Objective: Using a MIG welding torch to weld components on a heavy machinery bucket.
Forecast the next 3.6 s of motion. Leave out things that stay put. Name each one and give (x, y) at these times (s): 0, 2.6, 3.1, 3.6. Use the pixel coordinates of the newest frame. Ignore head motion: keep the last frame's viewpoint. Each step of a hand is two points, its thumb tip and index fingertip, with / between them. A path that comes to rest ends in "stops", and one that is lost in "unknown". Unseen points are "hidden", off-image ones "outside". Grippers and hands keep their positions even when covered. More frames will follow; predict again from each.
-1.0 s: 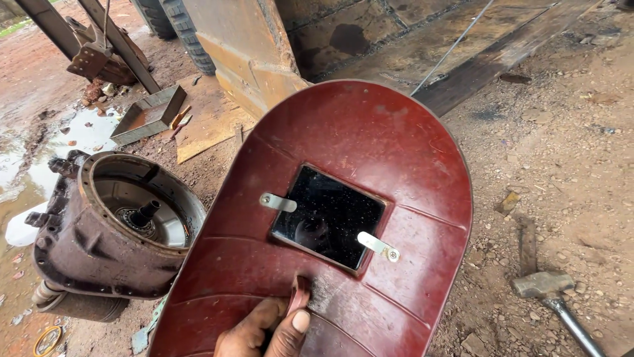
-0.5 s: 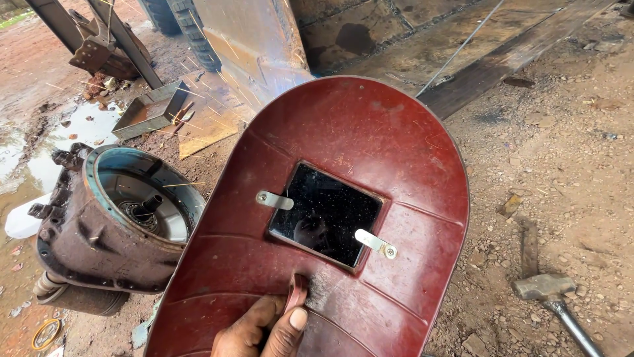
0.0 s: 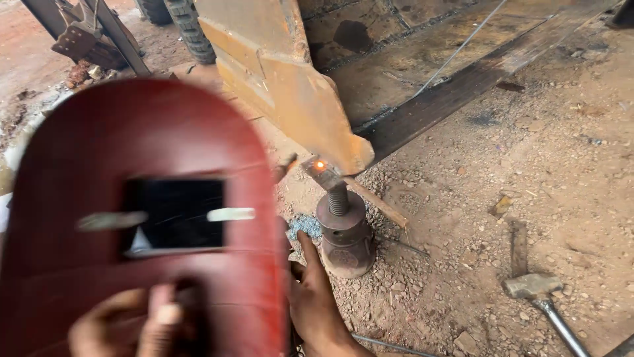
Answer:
dark red welding shield: (149, 223) (190, 291) (197, 289) (174, 302)
blue-handled MIG welding torch: hidden (167, 285) (172, 286) (147, 289)
left hand: (183, 303)/(174, 309) (202, 305)/(205, 310) (207, 310)/(212, 311) (187, 315)/(187, 325)

